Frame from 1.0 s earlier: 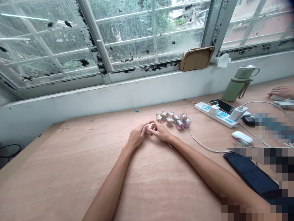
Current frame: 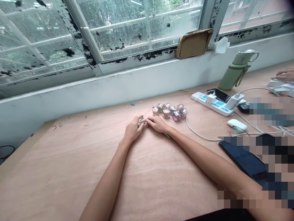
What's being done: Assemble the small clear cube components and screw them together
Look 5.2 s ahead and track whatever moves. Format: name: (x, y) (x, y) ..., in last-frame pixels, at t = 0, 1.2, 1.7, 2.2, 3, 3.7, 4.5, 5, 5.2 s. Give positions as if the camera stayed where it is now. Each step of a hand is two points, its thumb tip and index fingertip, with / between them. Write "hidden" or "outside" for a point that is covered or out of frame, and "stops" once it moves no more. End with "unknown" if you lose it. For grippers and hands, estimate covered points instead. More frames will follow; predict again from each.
small clear yellowish cube case: (141, 122) (143, 122) (144, 123) (145, 124) (142, 120) (145, 122) (128, 121) hidden hidden
left hand: (144, 122)/(144, 117) (144, 126)/(148, 119) (145, 127)/(148, 119) (146, 126)/(148, 121) (142, 121)/(143, 115) (143, 126)/(149, 117) (128, 123)/(126, 116) (136, 122)/(137, 114) (144, 122)/(146, 118)
right hand: (146, 120)/(146, 126) (147, 123)/(148, 128) (148, 124)/(149, 129) (149, 124)/(150, 126) (147, 119)/(145, 118) (145, 127)/(144, 124) (146, 122)/(147, 125) (145, 122)/(148, 123) (145, 122)/(148, 122)

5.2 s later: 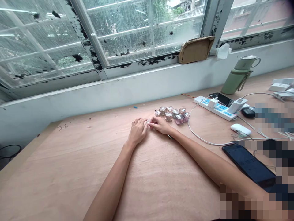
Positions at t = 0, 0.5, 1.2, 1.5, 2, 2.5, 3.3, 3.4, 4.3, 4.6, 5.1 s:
left hand: (147, 125)/(148, 120) (147, 126)/(149, 121) (137, 120)/(136, 116) (138, 121)/(138, 117) (139, 122)/(139, 118) (140, 122)/(140, 118) (149, 126)/(148, 122) (149, 127)/(149, 122) (152, 129)/(151, 124) stops
right hand: (148, 124)/(150, 125) (148, 125)/(150, 126) (151, 123)/(149, 122) (150, 124)/(149, 124) (149, 126)/(151, 127) (150, 127)/(149, 126) (153, 117)/(154, 123) (153, 118)/(153, 123) (151, 122)/(152, 126) (150, 125)/(150, 126) (150, 126)/(151, 125)

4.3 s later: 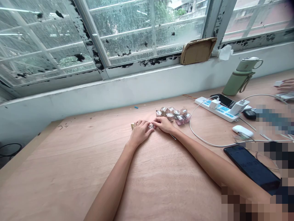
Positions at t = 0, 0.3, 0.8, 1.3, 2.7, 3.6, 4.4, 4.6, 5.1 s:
small clear insert with dark metal parts: (151, 126) (151, 125) (151, 125) (150, 125) (148, 121) (145, 121) stops
left hand: (153, 129)/(152, 125) (152, 129)/(151, 126) (152, 128)/(152, 124) (151, 128)/(151, 125) (148, 125)/(150, 120) (147, 123)/(146, 119) stops

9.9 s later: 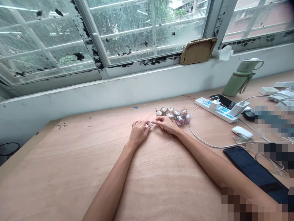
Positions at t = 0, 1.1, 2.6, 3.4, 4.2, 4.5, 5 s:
right hand: (152, 121)/(154, 125) (152, 121)/(153, 124) (153, 124)/(156, 125) (153, 127)/(155, 127) (154, 126)/(154, 125) (156, 129)/(157, 126) (157, 128)/(157, 127)

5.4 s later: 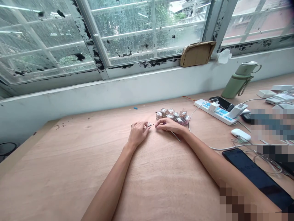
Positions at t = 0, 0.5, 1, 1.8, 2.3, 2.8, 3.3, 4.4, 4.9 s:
left hand: (149, 128)/(149, 125) (149, 128)/(149, 125) (150, 128)/(149, 125) (153, 130)/(152, 128) (156, 131)/(153, 128) (155, 130)/(153, 128) (154, 130)/(153, 127) (152, 128)/(152, 125) (152, 127)/(150, 124)

